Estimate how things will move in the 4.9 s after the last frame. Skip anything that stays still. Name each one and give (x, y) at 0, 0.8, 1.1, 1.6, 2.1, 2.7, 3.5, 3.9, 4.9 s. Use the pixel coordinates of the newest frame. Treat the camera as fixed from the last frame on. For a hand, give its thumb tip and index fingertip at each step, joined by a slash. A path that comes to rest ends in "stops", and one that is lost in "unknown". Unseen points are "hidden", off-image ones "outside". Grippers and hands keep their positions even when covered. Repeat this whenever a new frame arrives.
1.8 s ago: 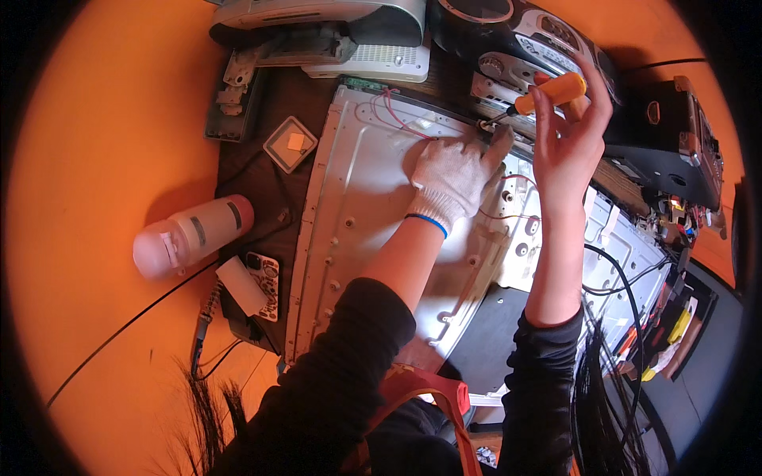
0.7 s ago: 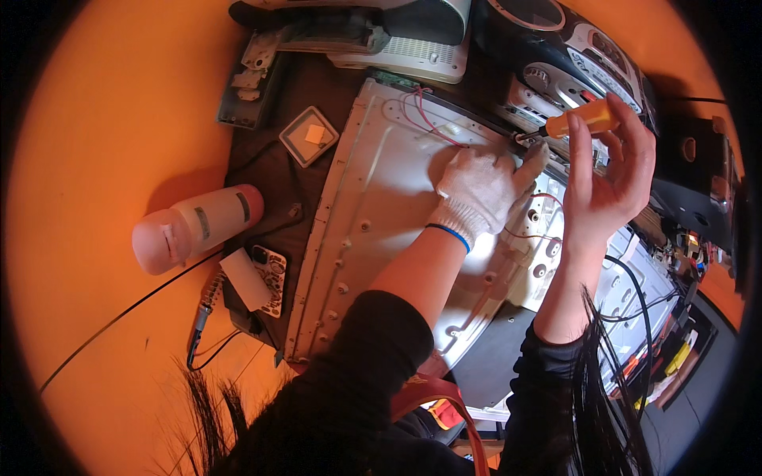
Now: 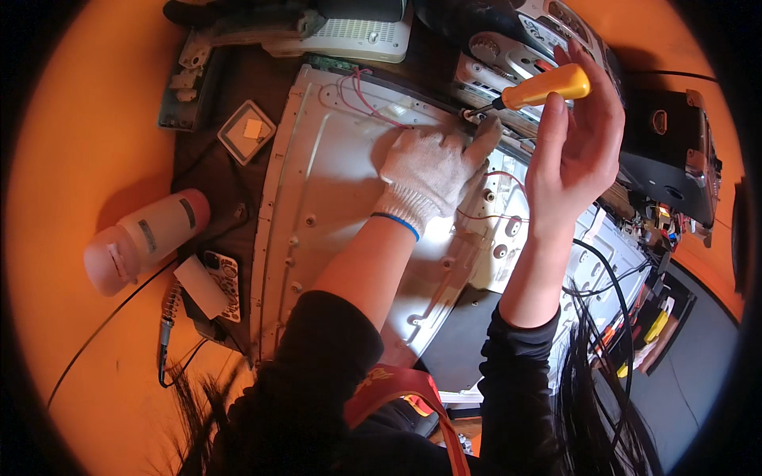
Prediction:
yellow-handled screwdriver: (536, 90) (517, 43) (527, 33) (473, 74) (450, 52) (506, 63) (492, 66) (480, 54) (509, 75)
left hand: (473, 165)/(486, 124) (437, 160)/(464, 126) (429, 163)/(456, 129) (427, 159)/(452, 124) (431, 158)/(454, 124) (433, 161)/(453, 127) (432, 162)/(448, 128) (434, 162)/(448, 128) (439, 157)/(450, 122)
right hand: (539, 87)/(581, 57) (480, 71)/(515, 22) (482, 64)/(532, 7) (440, 95)/(479, 34) (419, 80)/(451, 14) (468, 79)/(516, 14) (458, 84)/(504, 20) (459, 77)/(486, 13) (464, 82)/(513, 35)

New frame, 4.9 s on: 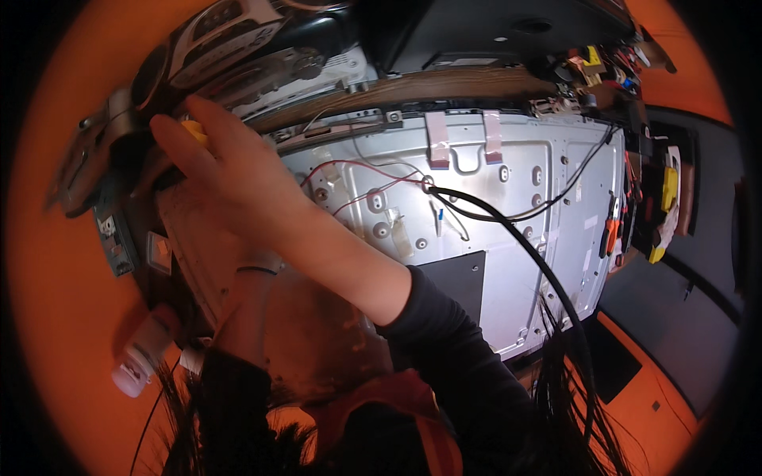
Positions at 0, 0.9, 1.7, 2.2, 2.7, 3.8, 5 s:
yellow-handled screwdriver: (195, 133) (162, 219) (221, 92) (208, 111) (154, 165) (171, 170) (560, 115)
left hand: (281, 184)/(267, 152) (290, 184)/(275, 150) (309, 178)/(304, 142) (307, 197)/(300, 190) (277, 190)/(269, 174) (289, 185)/(283, 151) (256, 191)/(238, 160)
right hand: (178, 171)/(147, 135) (164, 235)/(126, 225) (222, 86)/(202, 46) (214, 132)/(184, 83) (152, 194)/(142, 168) (167, 199)/(149, 165) (564, 124)/(562, 92)

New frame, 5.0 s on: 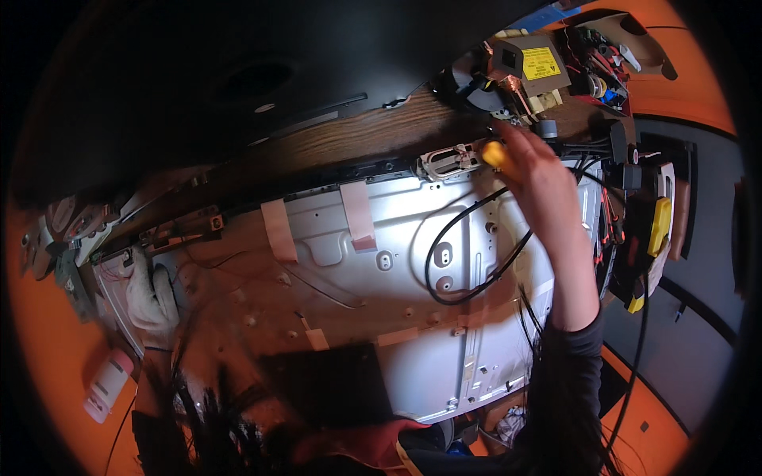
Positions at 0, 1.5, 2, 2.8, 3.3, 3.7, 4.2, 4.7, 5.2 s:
yellow-handled screwdriver: (497, 157) (524, 248) (531, 239) (508, 351) (613, 285) (613, 184) (594, 247) (585, 374) (505, 449)
silver TV stand leg: (450, 162) (475, 199) (473, 196) (476, 154) stops
long black cable: (431, 256) (431, 256) (431, 256) (431, 256) (431, 256) (441, 281) (399, 285) (477, 319) (458, 308)
left hand: (157, 271)/(139, 245) (154, 269)/(137, 239) (155, 275)/(137, 246) (166, 259)/(145, 230) (156, 256)/(136, 228) (144, 274)/(119, 245) (138, 276)/(117, 252) (149, 265)/(127, 235) (168, 266)/(153, 239)
right hand: (504, 168)/(499, 124) (507, 243)/(518, 217) (519, 233)/(521, 205) (495, 344)/(513, 323) (598, 250)/(617, 230) (586, 169)/(599, 141) (575, 216)/(583, 204) (586, 360)/(587, 352) (505, 424)/(512, 421)

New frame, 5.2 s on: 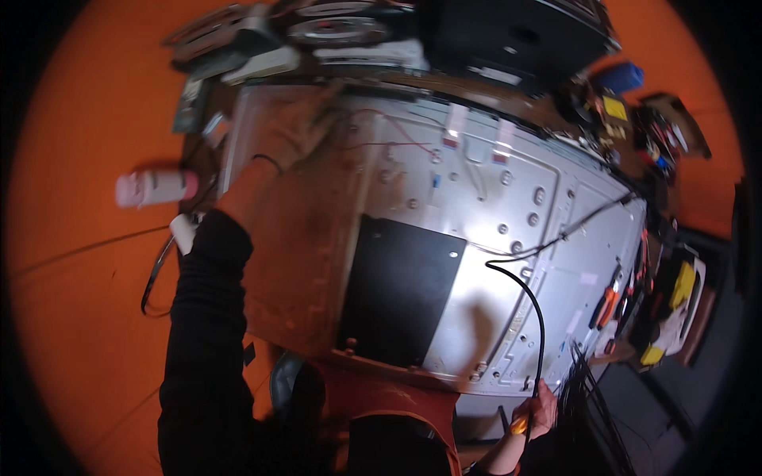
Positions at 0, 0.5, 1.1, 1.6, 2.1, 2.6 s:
yellow-handled screwdriver: (520, 425) (442, 460) (566, 426) (575, 410) (673, 288) (641, 181)
silver TV stand leg: (586, 145) (586, 145) (597, 152) (585, 162) (590, 184) (591, 184)
long black cable: (518, 280) (477, 278) (491, 284) stops
left hand: (330, 116)/(333, 93) (327, 184)/(332, 165) (567, 168)/(576, 134) (553, 151)/(560, 137) (562, 180)/(581, 164) (563, 187)/(580, 173)
right hand: (529, 394)/(538, 391) (436, 437)/(436, 435) (564, 405)/(568, 401) (577, 393)/(575, 389) (680, 278)/(672, 275) (638, 163)/(637, 178)

